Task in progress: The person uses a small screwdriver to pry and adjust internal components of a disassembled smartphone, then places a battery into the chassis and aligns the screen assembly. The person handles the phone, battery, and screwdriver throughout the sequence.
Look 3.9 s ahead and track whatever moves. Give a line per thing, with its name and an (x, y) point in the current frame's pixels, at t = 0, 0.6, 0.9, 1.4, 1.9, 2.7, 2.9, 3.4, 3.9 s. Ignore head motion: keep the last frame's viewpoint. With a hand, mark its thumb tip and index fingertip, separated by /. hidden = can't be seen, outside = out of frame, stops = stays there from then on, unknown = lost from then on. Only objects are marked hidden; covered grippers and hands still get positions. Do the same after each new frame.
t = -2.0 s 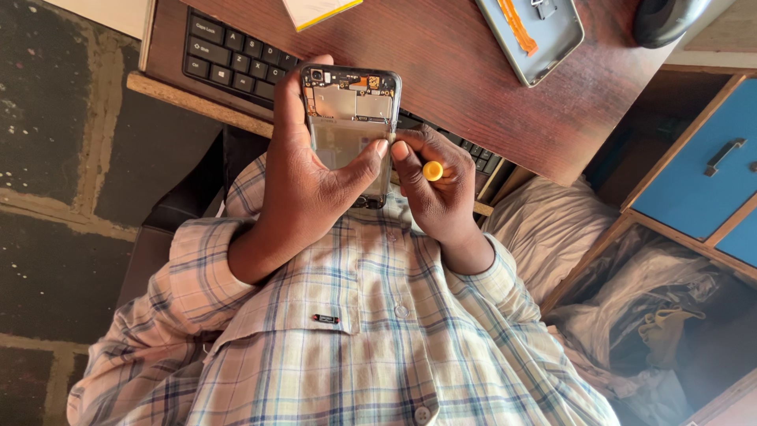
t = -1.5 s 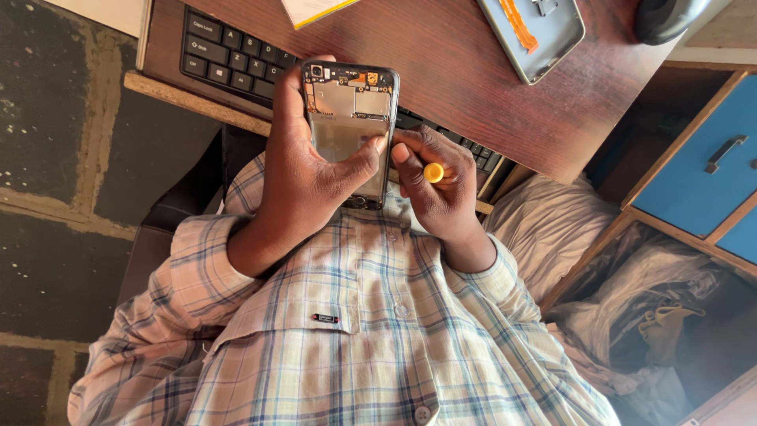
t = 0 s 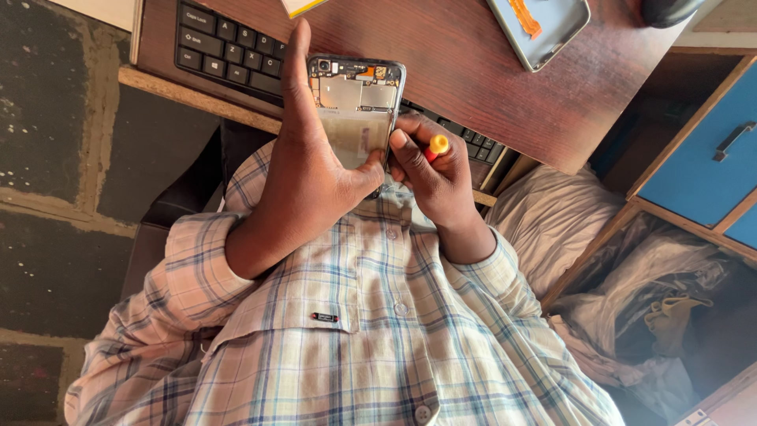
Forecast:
opened smartphone chassis: (352, 127) (360, 107) (366, 107) (362, 107) (369, 103) (377, 104) (376, 104) (371, 115) (366, 116)
red and yellow screwdriver: (431, 154) (428, 144) (437, 135) (441, 139) (450, 137) (464, 148) (458, 150) (527, 142) (473, 49)
left hand: (385, 152)/(295, 43) (384, 161)/(301, 57) (375, 154)/(327, 56) (375, 130)/(362, 89) (359, 115)/(371, 75) (375, 128)/(373, 83) (375, 127)/(373, 83) (381, 132)/(371, 93) (376, 111)/(363, 84)
right hand: (399, 136)/(383, 127) (408, 118)/(398, 120) (418, 110)/(400, 111) (429, 111)/(394, 103) (412, 126)/(401, 102) (410, 124)/(436, 79) (404, 125)/(424, 85) (586, 170)/(534, 121) (454, 79)/(481, 52)

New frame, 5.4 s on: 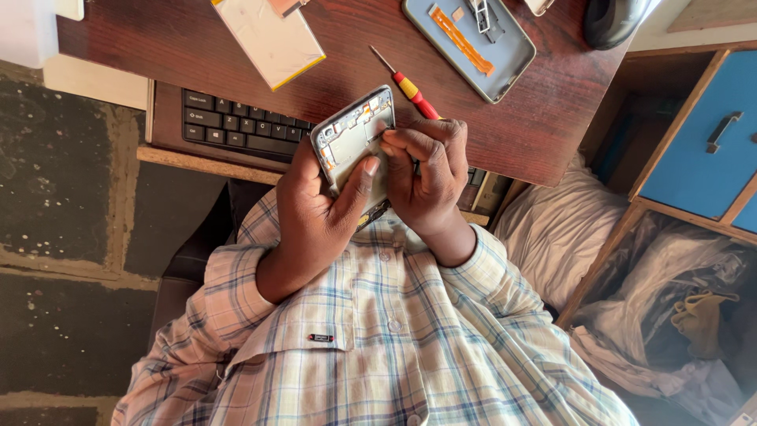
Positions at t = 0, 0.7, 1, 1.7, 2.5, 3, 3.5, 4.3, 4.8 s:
left hand: (372, 162)/(356, 132) (370, 162)/(355, 131) (371, 161)/(355, 135) (369, 162)/(350, 135) (378, 167)/(355, 156) (377, 170)/(356, 157) (377, 170)/(358, 155) (366, 166)/(354, 138) (375, 163)/(339, 125)
right hand: (388, 136)/(396, 135) (382, 140)/(396, 136) (387, 140)/(398, 139) (387, 143)/(402, 132) (391, 145)/(403, 138) (385, 150)/(400, 144) (384, 150)/(399, 144) (421, 174)/(440, 154) (391, 178)/(406, 162)

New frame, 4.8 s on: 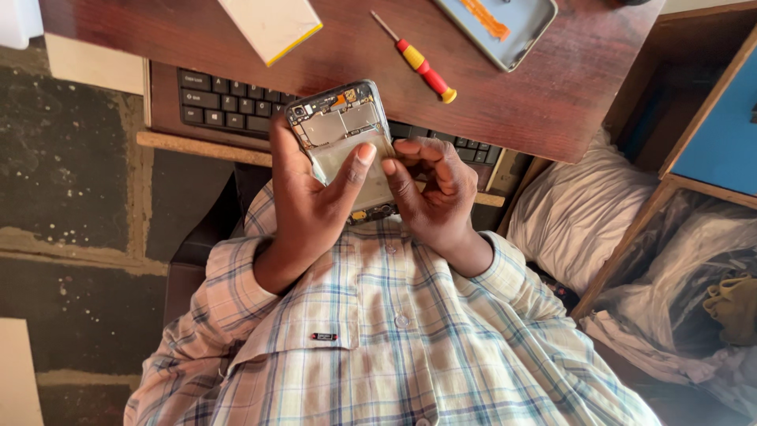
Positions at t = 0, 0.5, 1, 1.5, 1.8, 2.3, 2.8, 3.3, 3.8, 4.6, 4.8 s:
opened smartphone chassis: (348, 151) (380, 145) (383, 147) (384, 149) (383, 151) (379, 151) (380, 154) (380, 158) (377, 158) stops
left hand: (367, 148)/(325, 107) (391, 142)/(381, 117) (390, 138)/(384, 129) (385, 134)/(374, 131) (383, 132)/(374, 130) (376, 129)/(368, 131) (383, 133)/(372, 132) (379, 138)/(369, 140) (374, 139)/(365, 139) (377, 144)/(369, 143) (382, 145)/(372, 142)
right hand: (388, 163)/(404, 145) (415, 159)/(428, 136) (406, 159)/(423, 135) (405, 160)/(418, 137) (406, 159)/(416, 150) (390, 159)/(413, 143) (396, 154)/(401, 150) (398, 159)/(404, 155) (396, 157)/(403, 151) (393, 150)/(402, 128) (390, 152)/(394, 145)

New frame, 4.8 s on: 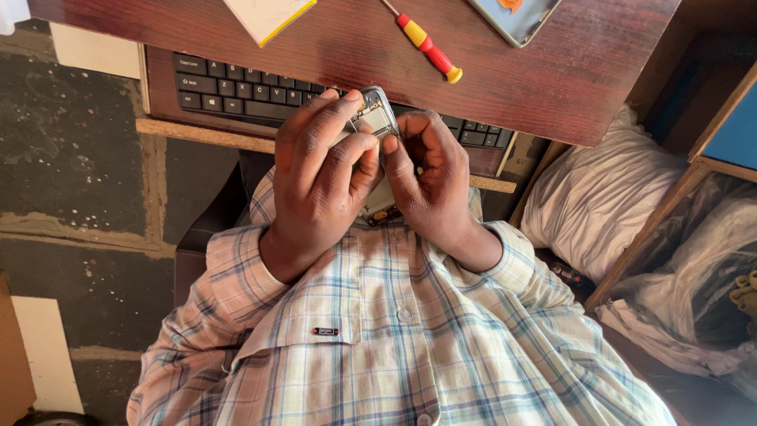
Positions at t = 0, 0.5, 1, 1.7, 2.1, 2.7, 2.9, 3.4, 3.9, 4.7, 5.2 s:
opened smartphone chassis: (374, 154) (360, 155) (357, 156) (355, 156) (354, 156) (354, 158) (354, 157) (351, 156) (350, 155) (342, 164) (341, 165)
left hand: (379, 133)/(367, 131) (372, 153)/(318, 98) (369, 147)/(331, 108) (368, 149)/(332, 105) (370, 151)/(331, 106) (370, 150)/(337, 108) (367, 151)/(333, 108) (367, 149)/(328, 114) (366, 148)/(326, 112) (357, 131)/(319, 107) (352, 133)/(318, 114)
right hand: (389, 141)/(393, 134) (389, 139)/(392, 133) (385, 143)/(390, 137) (383, 144)/(389, 136) (381, 145)/(390, 138) (383, 148)/(388, 141) (381, 150)/(387, 143) (383, 157)/(385, 139) (378, 152)/(381, 137) (373, 162)/(369, 132) (374, 162)/(371, 133)

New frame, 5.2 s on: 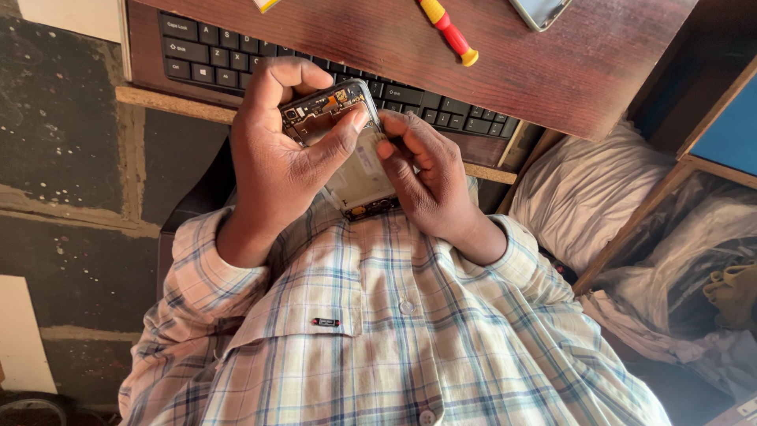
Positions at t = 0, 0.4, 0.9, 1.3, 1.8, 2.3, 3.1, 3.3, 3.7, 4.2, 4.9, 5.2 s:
opened smartphone chassis: (347, 149) (343, 147) (345, 143) (349, 142) (346, 147) (366, 157) (380, 184) stops
left hand: (362, 114)/(326, 92) (354, 108)/(322, 89) (373, 108)/(318, 82) (354, 105)/(352, 84) (342, 130)/(354, 110) (352, 128)/(359, 109) (367, 179)/(372, 148) (365, 175)/(368, 147) (365, 172)/(354, 152) (358, 165)/(372, 144) (380, 154)/(376, 140) (385, 175)/(364, 112)
right hand: (381, 147)/(379, 116) (377, 151)/(393, 118) (378, 145)/(383, 134) (378, 147)/(387, 136) (372, 152)/(379, 141) (405, 139)/(407, 134) (399, 160)/(405, 140) (398, 162)/(392, 144) (397, 158)/(398, 148) (391, 162)/(396, 148) (388, 168)/(396, 162) (390, 163)/(398, 150)

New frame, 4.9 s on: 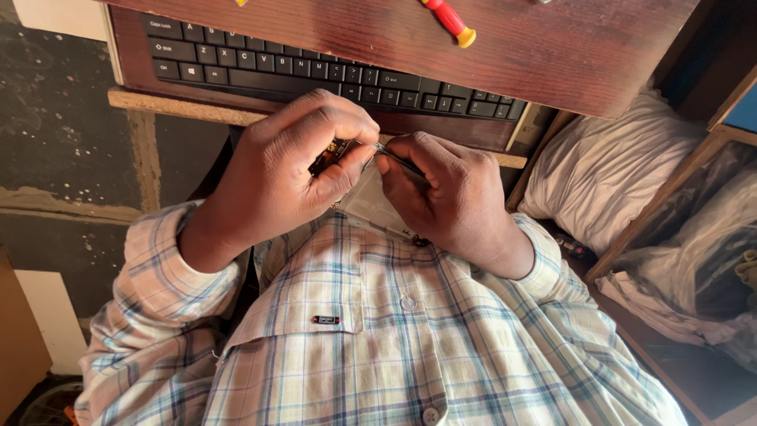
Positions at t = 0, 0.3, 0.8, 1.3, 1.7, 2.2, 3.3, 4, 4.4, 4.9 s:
opened smartphone chassis: (371, 183) (370, 180) (363, 172) (351, 136) (345, 134) (354, 98) (344, 80) (347, 76) (314, 86) (273, 90)
flat silver battery with yellow edges: (241, 2) (241, 2) (241, 2) (241, 2) (241, 2) (241, 2) (241, 2) (241, 2) (241, 2) outside
left hand: (370, 151)/(363, 137) (376, 173)/(351, 108) (369, 157)/(344, 95) (354, 105)/(331, 45) (349, 102)/(324, 45) (319, 66)/(323, 35) (339, 99)/(357, 53) (339, 100)/(354, 46) (300, 124)/(307, 68) (214, 113)/(266, 49)
right hand: (381, 165)/(389, 158) (382, 159)/(391, 145) (387, 151)/(395, 143) (447, 111)/(395, 122) (433, 129)/(394, 121) (412, 129)/(395, 91) (489, 30)/(506, 9) (484, 38)/(506, 19) (372, 50)/(391, 1) outside

